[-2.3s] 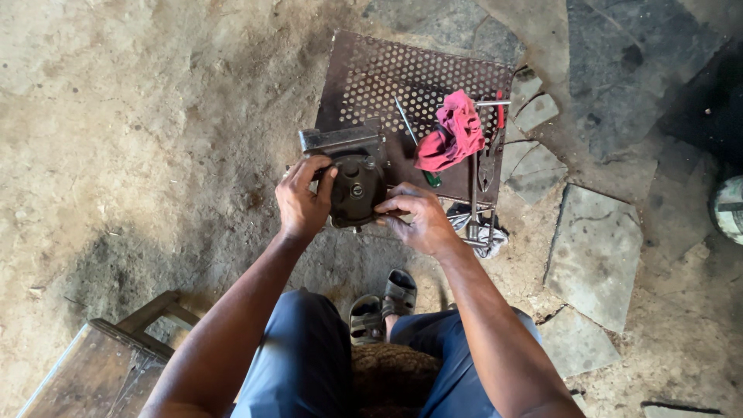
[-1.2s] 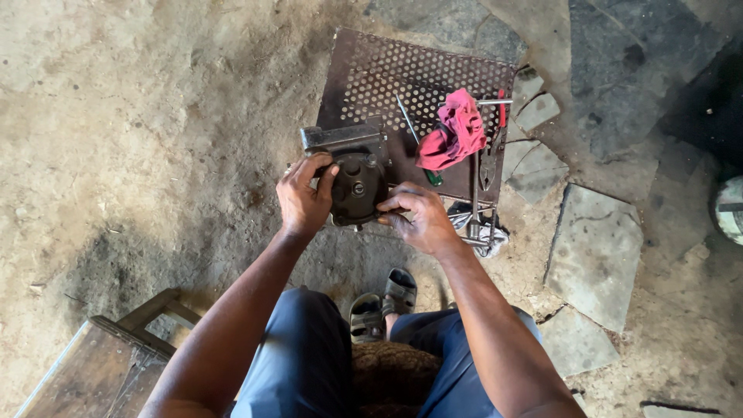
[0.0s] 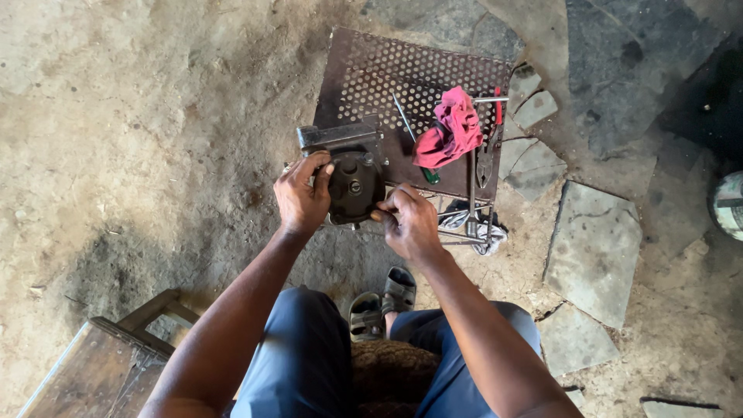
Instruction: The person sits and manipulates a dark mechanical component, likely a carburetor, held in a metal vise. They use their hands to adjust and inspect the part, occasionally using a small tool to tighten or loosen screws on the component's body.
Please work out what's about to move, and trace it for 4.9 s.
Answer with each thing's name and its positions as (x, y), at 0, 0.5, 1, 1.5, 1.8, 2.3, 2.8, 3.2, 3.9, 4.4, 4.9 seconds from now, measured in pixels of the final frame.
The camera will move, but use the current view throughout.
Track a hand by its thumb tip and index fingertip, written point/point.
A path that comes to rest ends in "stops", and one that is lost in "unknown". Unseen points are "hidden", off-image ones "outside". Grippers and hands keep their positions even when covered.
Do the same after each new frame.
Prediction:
left hand: (329, 164)/(326, 157) (328, 164)/(326, 156) (336, 184)/(321, 187) (347, 219)/(332, 222) (356, 221)/(333, 228) (336, 232)/(342, 216) (343, 233)/(337, 222) (348, 234)/(328, 221) (348, 229)/(334, 223) (344, 234)/(341, 223) (340, 237)/(345, 216)
right hand: (374, 213)/(385, 210) (377, 211)/(387, 210) (385, 172)/(390, 161) (359, 163)/(375, 154) (363, 162)/(374, 155) (362, 174)/(369, 150) (372, 170)/(365, 158) (361, 175)/(371, 152) (368, 168)/(362, 156) (369, 169)/(369, 159) (366, 175)/(369, 152)

